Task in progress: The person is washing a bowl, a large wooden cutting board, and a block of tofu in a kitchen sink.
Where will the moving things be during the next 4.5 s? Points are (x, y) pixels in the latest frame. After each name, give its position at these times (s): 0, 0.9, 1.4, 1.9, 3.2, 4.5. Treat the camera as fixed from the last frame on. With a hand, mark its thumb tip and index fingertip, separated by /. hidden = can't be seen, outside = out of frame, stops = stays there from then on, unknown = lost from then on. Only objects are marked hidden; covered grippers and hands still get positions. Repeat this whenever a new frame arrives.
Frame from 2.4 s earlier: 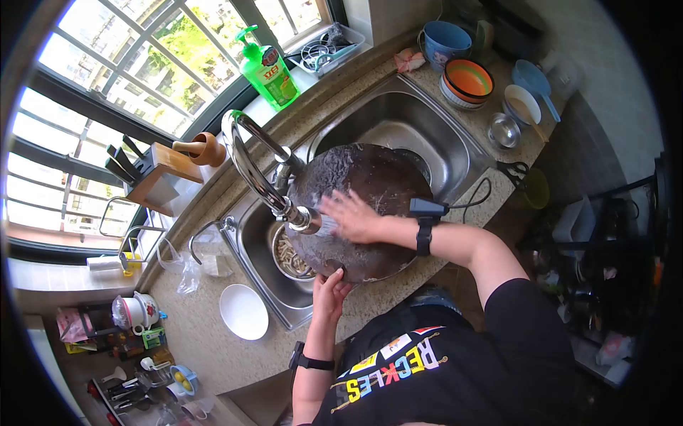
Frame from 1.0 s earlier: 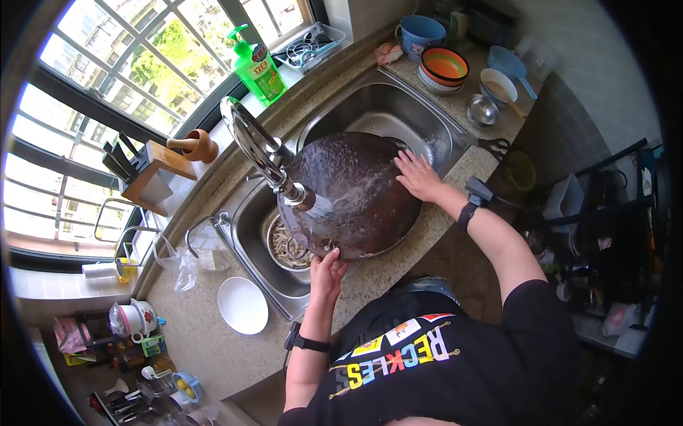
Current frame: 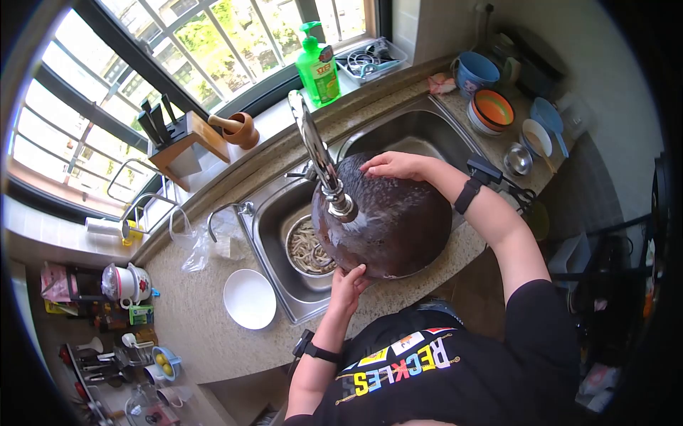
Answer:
round dark wooden cutting board: (384, 216) (380, 207) (384, 213) (381, 213) (382, 215) (267, 381)
left hand: (361, 265)/(357, 257) (360, 267)/(355, 261) (361, 266)/(356, 259) (361, 266)/(356, 261) (361, 254)/(349, 254) outside/(245, 415)
right hand: (369, 170)/(362, 168) (335, 228)/(319, 212) (401, 173)/(406, 154) (376, 158)/(383, 143) (419, 164)/(412, 177) (294, 309)/(297, 315)

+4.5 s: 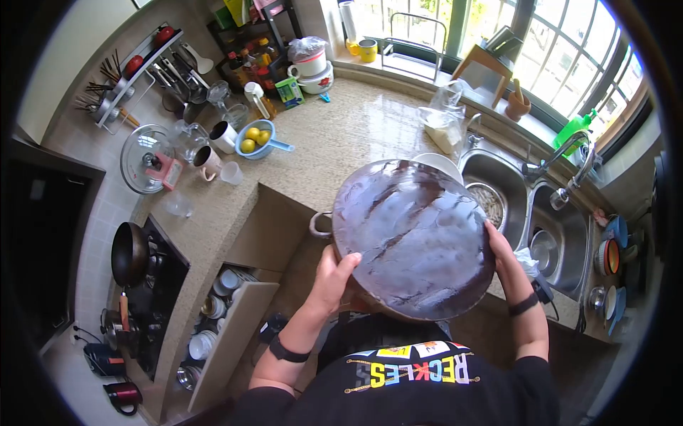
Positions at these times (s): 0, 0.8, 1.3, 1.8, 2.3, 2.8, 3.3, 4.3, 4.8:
round dark wooden cutting board: (413, 239) (351, 194) (350, 168) (348, 159) (343, 156) (345, 154) (347, 151) (358, 142) (358, 142)
left hand: (356, 254)/(351, 242) (294, 217)/(301, 216) (298, 186)/(304, 191) (298, 181)/(303, 187) (300, 178)/(303, 186) (305, 172)/(313, 187) (312, 179)/(311, 198) (330, 82)/(335, 84) (448, 98)/(447, 92)
right hand: (486, 217)/(472, 224) (404, 147)/(402, 161) (394, 148)/(409, 144) (391, 132)/(402, 132) (386, 127)/(396, 132) (386, 125)/(392, 134) (387, 127)/(396, 127) (500, 118)/(503, 117) (465, 123)/(465, 116)

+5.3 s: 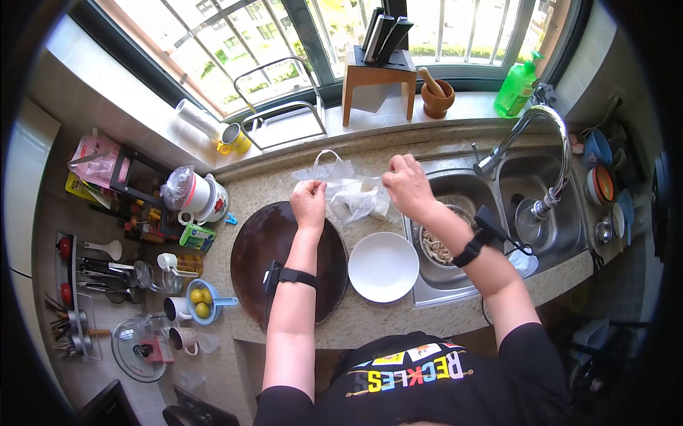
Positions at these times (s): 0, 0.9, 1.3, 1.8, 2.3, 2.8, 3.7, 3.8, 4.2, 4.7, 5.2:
white tofu block: hidden (360, 199) (358, 206) (362, 207) (368, 209) (370, 211) (376, 210) (375, 209) (374, 206) (352, 218) (386, 259)
clear plastic bag: (354, 196) (353, 196) (356, 197) (359, 195) (362, 193) (361, 195) (360, 197) (358, 197) (356, 199) (361, 212) (361, 212)
left hand: (324, 182)/(320, 182) (341, 202)/(326, 181) (340, 222)/(340, 197) (351, 234)/(342, 202) (349, 227)/(343, 199) (348, 224)/(340, 199) (355, 229)/(350, 214) (352, 228)/(348, 215) (351, 228)/(347, 215) (320, 217)/(323, 202) (362, 235)/(391, 234)
right hand: (392, 183)/(390, 182) (373, 207)/(378, 203) (367, 201)/(361, 201) (364, 210)/(363, 199) (372, 217)/(372, 194) (375, 219)/(371, 200) (378, 223)/(372, 198) (374, 222)/(371, 197) (364, 216)/(376, 191) (340, 218)/(360, 192) (398, 256)/(421, 217)

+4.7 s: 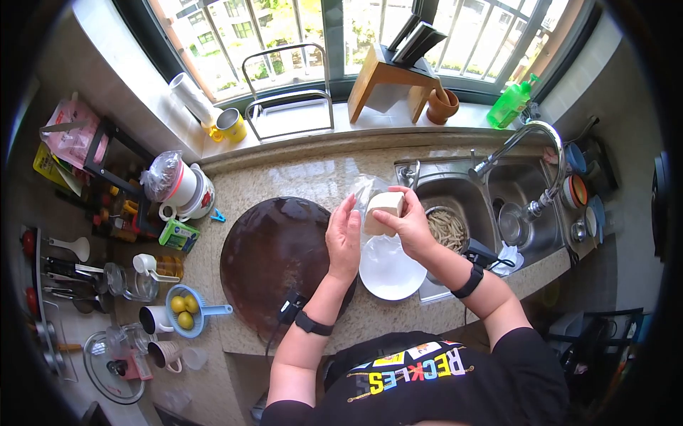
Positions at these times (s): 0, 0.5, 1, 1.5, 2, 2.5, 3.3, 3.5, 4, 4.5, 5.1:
white tofu block: (384, 212) (419, 253) (474, 246) (498, 241) (464, 251) (478, 228) (520, 201) (537, 204) (526, 202) (536, 207) (522, 216)
left hand: (356, 210)/(353, 195) (396, 229)/(419, 229) (464, 230)/(478, 229) (490, 233)/(497, 226) (452, 243)/(461, 231) (468, 216)/(478, 213) (518, 189)/(524, 188) (529, 187)/(535, 188) (523, 189)/(531, 185) (529, 194)/(536, 190) (515, 203)/(524, 201)
right hand: (376, 211)/(390, 187) (439, 247)/(451, 211) (546, 210)/(548, 190) (541, 201)/(558, 179) (464, 163)/(480, 149) (490, 200)/(488, 183) (548, 195)/(543, 191) (550, 194)/(544, 191) (550, 192)/(547, 190) (551, 195)/(544, 191) (556, 204)/(550, 198)

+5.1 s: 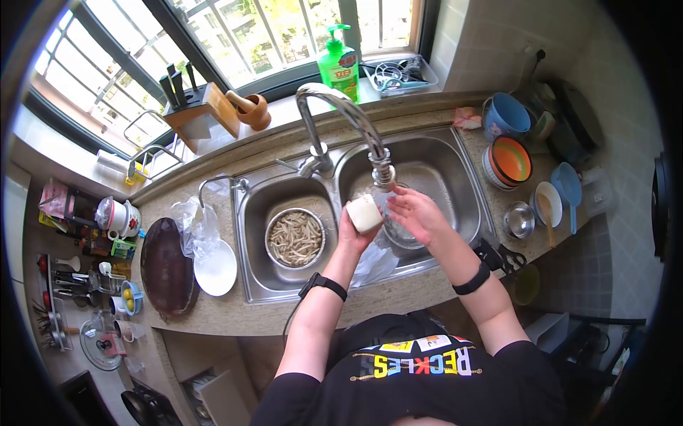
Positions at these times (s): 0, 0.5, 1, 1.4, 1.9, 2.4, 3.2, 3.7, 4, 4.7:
white tofu block: (364, 214) (306, 255) (284, 269) (278, 261) (301, 288) (269, 290) (204, 280) (202, 271) (196, 272) (202, 285)
black cleaver: hidden hidden hidden hidden hidden hidden (180, 88) (153, 82) (126, 80) (166, 233)
left hand: (347, 199)/(366, 193) (290, 243)/(304, 241) (267, 255)/(282, 252) (261, 247)/(277, 242) (269, 264)/(298, 264) (252, 268)/(268, 264) (195, 265)/(208, 260) (193, 256)/(206, 250) (187, 256)/(199, 250) (191, 272)/(202, 266)
right hand: (397, 194)/(391, 186) (260, 194)/(278, 184) (258, 165)/(280, 156) (261, 248)/(281, 240) (288, 271)/(285, 276) (238, 283)/(253, 253) (182, 83)/(179, 71) (128, 31)/(136, 20) (84, 33)/(93, 22) (184, 307)/(186, 291)

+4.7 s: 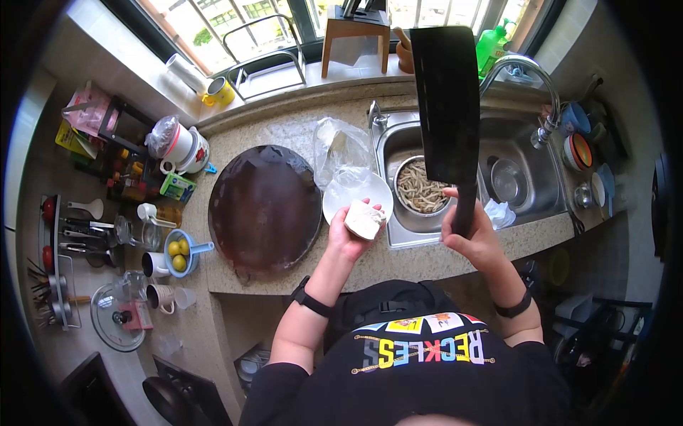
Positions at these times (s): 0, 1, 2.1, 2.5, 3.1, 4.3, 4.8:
white tofu block: (364, 219) (361, 224) (294, 131) (290, 178) (316, 215) (282, 105) (261, 137)
clear plastic bag: (343, 152) (343, 152) (331, 126) (326, 142) (326, 142) (326, 124) (308, 132)
black cleaver: (449, 122) (382, 220) (373, 149) (395, 162) (373, 187) (378, 160) (354, 138)
left hand: (349, 203)/(367, 196) (346, 207)/(364, 199) (279, 120)/(294, 112) (276, 165)/(291, 152) (303, 201)/(321, 191) (271, 95)/(284, 87) (250, 125)/(267, 118)
right hand: (450, 223)/(449, 202) (425, 252)/(421, 237) (403, 172)/(403, 162) (424, 187)/(424, 175) (407, 197)/(400, 189) (413, 187)/(411, 174) (379, 164)/(379, 154)

